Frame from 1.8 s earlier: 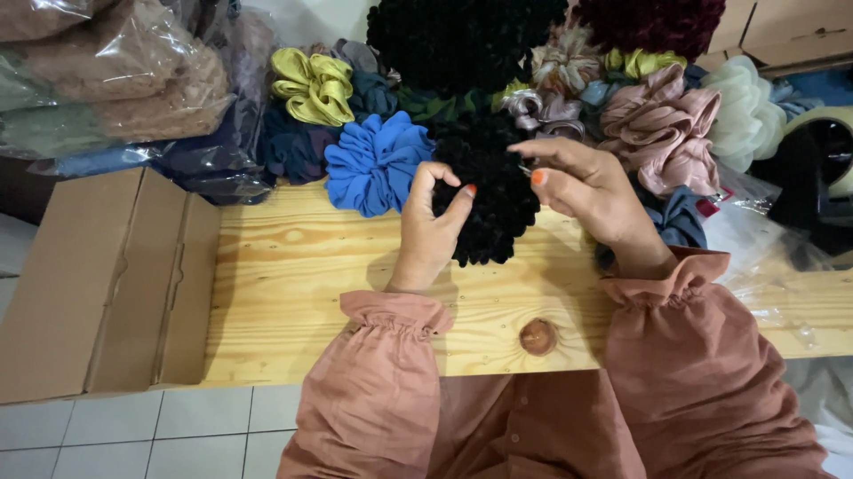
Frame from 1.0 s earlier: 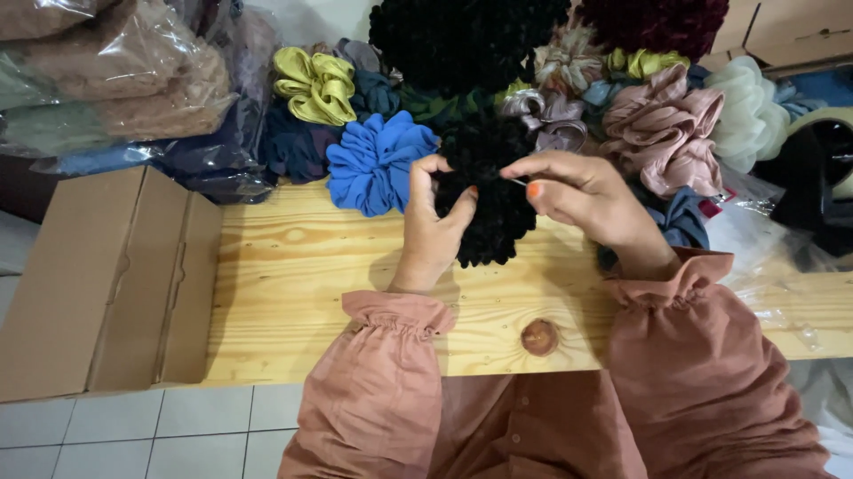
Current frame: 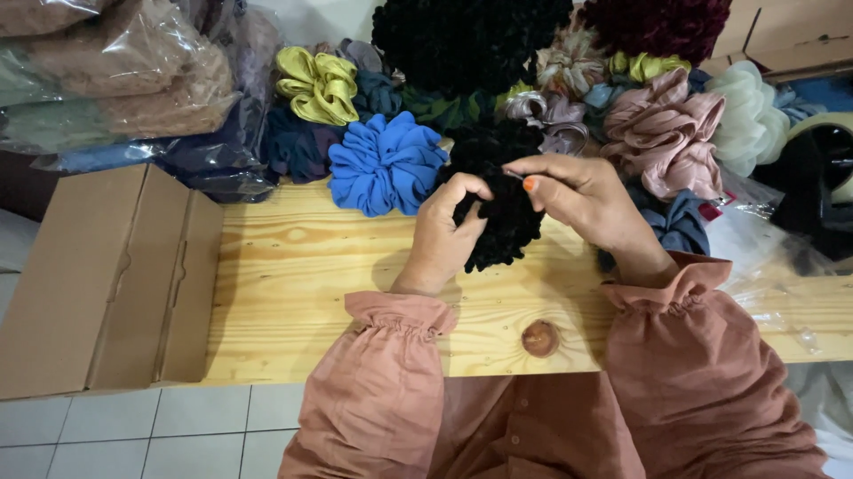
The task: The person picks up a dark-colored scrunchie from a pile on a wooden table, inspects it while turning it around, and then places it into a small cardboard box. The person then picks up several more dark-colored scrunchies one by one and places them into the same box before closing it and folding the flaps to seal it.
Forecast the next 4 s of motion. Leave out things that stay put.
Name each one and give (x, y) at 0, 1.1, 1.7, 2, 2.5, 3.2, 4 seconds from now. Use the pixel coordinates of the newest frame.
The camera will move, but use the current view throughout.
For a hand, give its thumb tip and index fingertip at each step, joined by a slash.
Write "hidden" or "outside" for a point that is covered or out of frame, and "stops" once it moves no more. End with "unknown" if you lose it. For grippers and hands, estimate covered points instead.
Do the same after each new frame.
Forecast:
black ruffled scrunchie: (494, 196) (492, 198) (484, 192) (475, 184) (482, 191) (487, 191) (489, 196)
left hand: (487, 203)/(489, 193) (500, 207)/(480, 208) (461, 191)/(466, 159) (447, 176)/(450, 186) (482, 195)/(461, 190) (486, 197)/(467, 190) (480, 191)/(458, 156)
right hand: (531, 179)/(512, 164) (531, 182)/(512, 176) (527, 182)/(510, 170) (525, 186)/(506, 181) (526, 185)/(507, 174) (529, 175)/(513, 161) (525, 182)/(509, 162)

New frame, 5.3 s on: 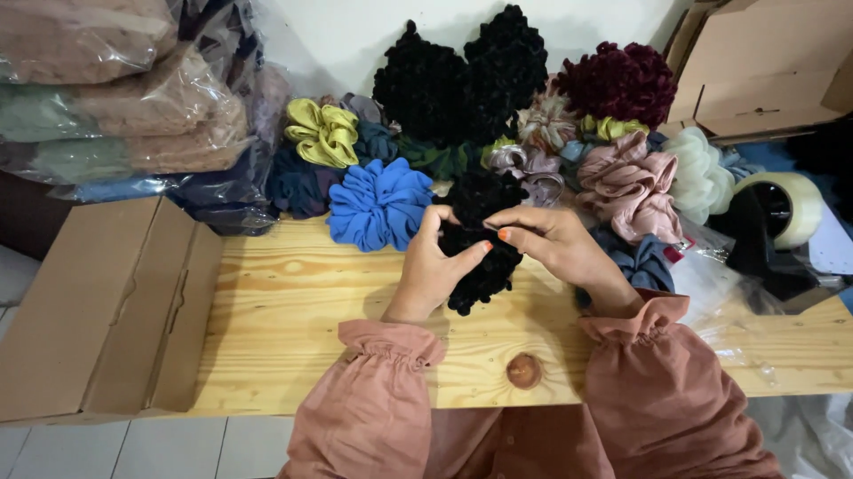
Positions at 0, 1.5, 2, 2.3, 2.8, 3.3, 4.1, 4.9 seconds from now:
small thin metal tool: (493, 228) (494, 227) (499, 220) (504, 214) (501, 221) (496, 226) (502, 215) (498, 225)
left hand: (487, 244)/(456, 220) (468, 226)/(458, 221) (458, 236)/(445, 222) (458, 236)/(444, 221) (467, 243)/(447, 198) (474, 235)/(457, 212) (468, 222)/(452, 209) (463, 230)/(452, 211)
right hand: (500, 230)/(488, 214) (508, 230)/(488, 218) (507, 223)/(490, 209) (514, 220)/(500, 206) (513, 225)/(493, 210) (508, 230)/(488, 221) (513, 221)/(496, 209) (506, 226)/(491, 217)

